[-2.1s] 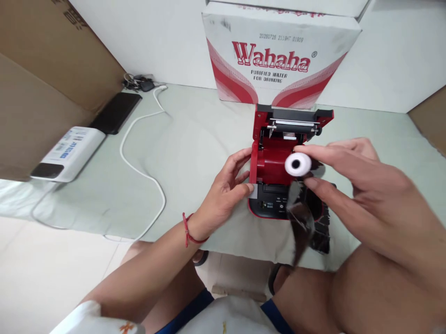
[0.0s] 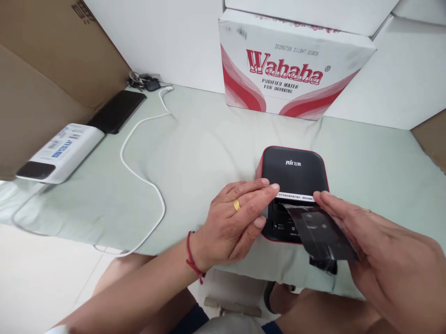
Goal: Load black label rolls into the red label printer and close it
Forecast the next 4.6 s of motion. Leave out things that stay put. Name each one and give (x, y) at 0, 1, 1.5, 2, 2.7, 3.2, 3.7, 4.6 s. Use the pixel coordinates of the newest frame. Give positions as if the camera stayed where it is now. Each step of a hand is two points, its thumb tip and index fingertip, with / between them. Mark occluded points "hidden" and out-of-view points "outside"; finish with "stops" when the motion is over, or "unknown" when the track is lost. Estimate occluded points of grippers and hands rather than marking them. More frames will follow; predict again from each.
black label roll: (319, 230) (298, 211) hidden hidden (362, 258) stops
black label roll: (323, 264) (323, 264) (323, 264) (323, 264) (345, 222) hidden (288, 200) (287, 209)
left hand: (262, 226)/(282, 187) (266, 212)/(258, 151) (266, 213)/(260, 158) (268, 210)/(267, 165) (269, 209)/(268, 176) (258, 211)/(255, 172) (278, 252)/(291, 233) (280, 252)/(304, 252)
right hand: (347, 231)/(318, 200) (327, 216)/(299, 208) unknown

